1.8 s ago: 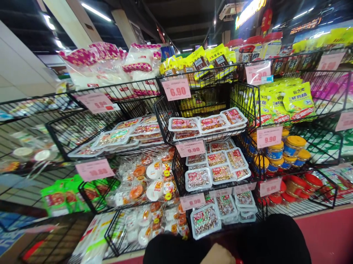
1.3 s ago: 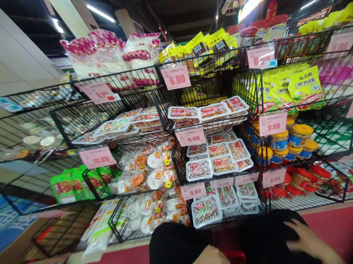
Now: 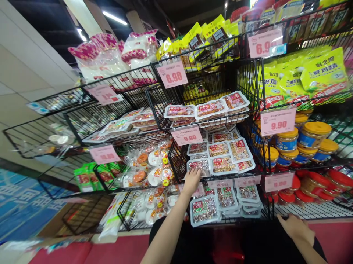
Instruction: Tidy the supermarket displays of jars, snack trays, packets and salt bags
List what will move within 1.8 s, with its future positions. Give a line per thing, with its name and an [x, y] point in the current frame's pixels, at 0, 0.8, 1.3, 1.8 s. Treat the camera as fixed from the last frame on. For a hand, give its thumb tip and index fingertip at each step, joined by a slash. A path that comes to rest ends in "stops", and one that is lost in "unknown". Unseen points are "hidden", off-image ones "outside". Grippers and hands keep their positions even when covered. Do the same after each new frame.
white tray of dark wrapped snacks: [199, 168] [208, 215] [212, 203] hidden
left hand: [198, 176]/[201, 175] [201, 216]/[200, 213] [205, 207]/[203, 206] unknown

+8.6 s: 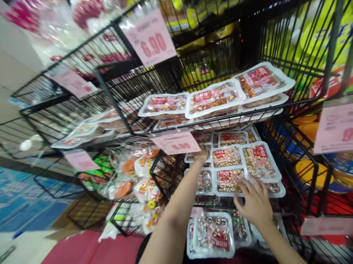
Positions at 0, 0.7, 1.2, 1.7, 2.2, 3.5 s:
white snack tray with red label: [259, 161] [259, 161] [257, 166] [213, 178] [193, 178] [198, 183]
left hand: [207, 148]/[203, 145] [199, 180]/[195, 170] [249, 175]/[247, 175] [195, 188]/[197, 181] [193, 177]/[187, 170] [203, 168]/[201, 169]
right hand: [236, 193]/[236, 184] [256, 184]/[265, 169] [251, 187]/[263, 171] [266, 187]/[274, 171] [258, 185]/[265, 170] [258, 185]/[266, 171]

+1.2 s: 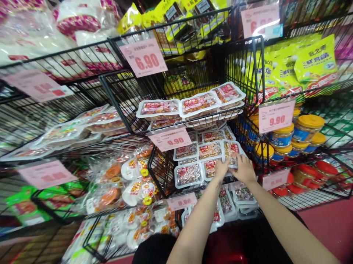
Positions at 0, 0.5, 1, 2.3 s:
white snack tray with red label: [233, 153] [202, 165] [185, 171] [189, 176]
left hand: [229, 158]/[227, 159] [191, 172]/[191, 168] [186, 167]/[179, 163] [193, 160]/[191, 162]
right hand: [231, 165]/[237, 153] [240, 162]/[244, 151] [235, 163]/[238, 152] [235, 164]/[239, 153]

